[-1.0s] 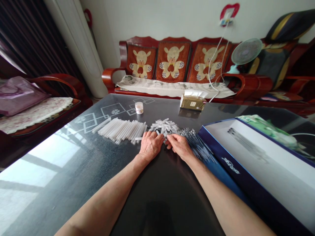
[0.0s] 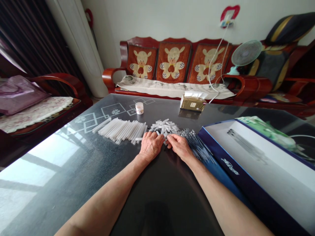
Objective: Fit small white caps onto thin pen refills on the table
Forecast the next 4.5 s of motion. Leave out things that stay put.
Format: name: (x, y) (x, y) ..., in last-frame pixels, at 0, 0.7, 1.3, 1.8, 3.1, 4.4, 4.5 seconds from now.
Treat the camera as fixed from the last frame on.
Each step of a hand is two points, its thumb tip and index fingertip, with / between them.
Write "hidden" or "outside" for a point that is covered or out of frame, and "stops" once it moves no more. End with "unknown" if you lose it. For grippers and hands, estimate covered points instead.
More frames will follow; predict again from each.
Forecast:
translucent white pen barrel: (150, 139) (149, 139) (147, 140) (146, 140) (170, 142) (163, 137) (163, 137)
left hand: (164, 139)/(162, 138) (164, 139)/(162, 138) (164, 138)/(162, 136) (162, 138)/(161, 138) (173, 150)/(181, 149) (166, 139)/(163, 140) (166, 138)/(164, 141)
right hand: (167, 136)/(165, 138) (167, 138)/(164, 137) (172, 134)/(171, 136) (168, 139)/(163, 133) (178, 128)/(176, 127) (170, 132)/(170, 132) (171, 131)/(171, 132)

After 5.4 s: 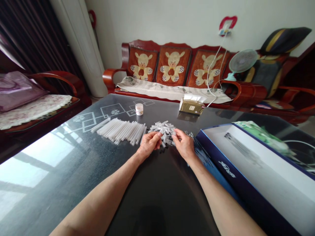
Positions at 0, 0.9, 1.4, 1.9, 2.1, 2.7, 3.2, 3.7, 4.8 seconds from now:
translucent white pen barrel: (157, 135) (158, 136) (113, 122) hidden hidden hidden hidden hidden hidden
left hand: (163, 132)/(162, 138) (162, 135)/(162, 135) (117, 121)/(117, 122) (144, 125)/(145, 128) (157, 137)/(157, 140) (157, 138)/(157, 140) (158, 138)/(158, 138) (158, 138)/(158, 138) (161, 139)/(165, 134)
right hand: (173, 135)/(172, 130) (166, 141)/(163, 140) (166, 140)/(162, 140) (166, 140)/(162, 140) (166, 141)/(162, 140) (164, 142)/(163, 144) (223, 118)/(217, 116) (230, 144)/(230, 143) (179, 132)/(176, 129)

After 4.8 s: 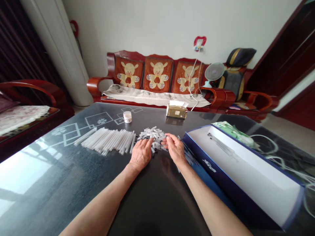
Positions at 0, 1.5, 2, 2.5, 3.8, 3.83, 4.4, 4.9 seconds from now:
translucent white pen barrel: (158, 140) (140, 147) stops
left hand: (150, 145)/(153, 139) (154, 146)/(151, 146) stops
right hand: (166, 136)/(164, 134) (156, 143)/(155, 144) stops

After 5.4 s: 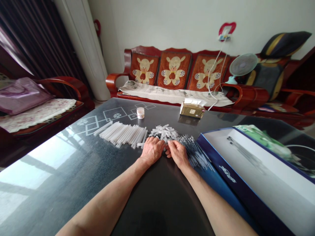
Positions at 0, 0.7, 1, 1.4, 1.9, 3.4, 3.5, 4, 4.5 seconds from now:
translucent white pen barrel: (152, 144) (151, 144) (152, 144) (151, 144) (150, 145) (149, 142) (149, 143) (150, 136) (148, 134)
thin pen refill: hidden hidden hidden hidden hidden hidden (169, 142) (196, 149) hidden
left hand: (165, 144)/(162, 145) (165, 144)/(162, 145) (165, 144)/(162, 146) (165, 144)/(162, 146) (163, 143)/(163, 140) (165, 143)/(165, 140) (162, 142)/(164, 138) (161, 135)/(165, 130) (152, 129)/(149, 129)
right hand: (168, 140)/(167, 144) (167, 142)/(166, 141) (167, 141)/(166, 143) (168, 141)/(166, 144) (167, 145)/(165, 145) (169, 144)/(166, 143) (174, 143)/(171, 143) (197, 143)/(194, 144) (170, 139)/(170, 142)

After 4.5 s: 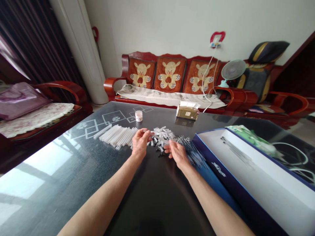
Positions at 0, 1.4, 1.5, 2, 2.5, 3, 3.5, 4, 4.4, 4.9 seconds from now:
translucent white pen barrel: (147, 136) (164, 146) (163, 146) (164, 145) (166, 146) (154, 143) (155, 143) (141, 132) (115, 128) hidden
left hand: (151, 131)/(148, 131) (166, 146)/(165, 154) (167, 146)/(167, 154) (165, 147)/(165, 149) (167, 147)/(168, 154) (159, 140)/(160, 145) (160, 141)/(160, 143) (143, 130)/(143, 131) (118, 129)/(119, 131) (144, 134)/(145, 135)
right hand: (167, 140)/(167, 143) (169, 139)/(168, 140) (169, 139)/(168, 139) (172, 137)/(168, 138) (174, 137)/(172, 138) (170, 142)/(171, 137) (166, 145)/(163, 142) (162, 147)/(159, 146) stops

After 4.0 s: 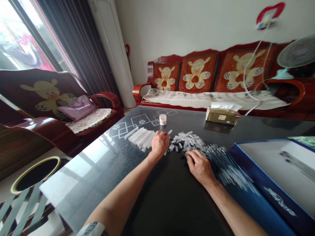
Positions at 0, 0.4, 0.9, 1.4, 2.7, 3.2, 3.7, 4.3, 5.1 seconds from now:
translucent white pen barrel: (165, 136) (142, 132) hidden hidden hidden hidden hidden hidden hidden
capped translucent white pen: hidden hidden hidden hidden hidden hidden hidden (232, 158) (178, 154)
left hand: (167, 135)/(167, 136) (144, 132)/(145, 134) (168, 139)/(169, 140) (179, 152)/(181, 154) (180, 152)/(180, 155) (180, 152)/(179, 156) (180, 153)/(180, 156) (182, 151)/(182, 150) (189, 155)/(189, 151)
right hand: (189, 155)/(185, 154) (188, 155)/(185, 154) (190, 155)/(185, 153) (188, 157)/(182, 154) (299, 169)/(303, 164) (278, 169)/(279, 166) unknown

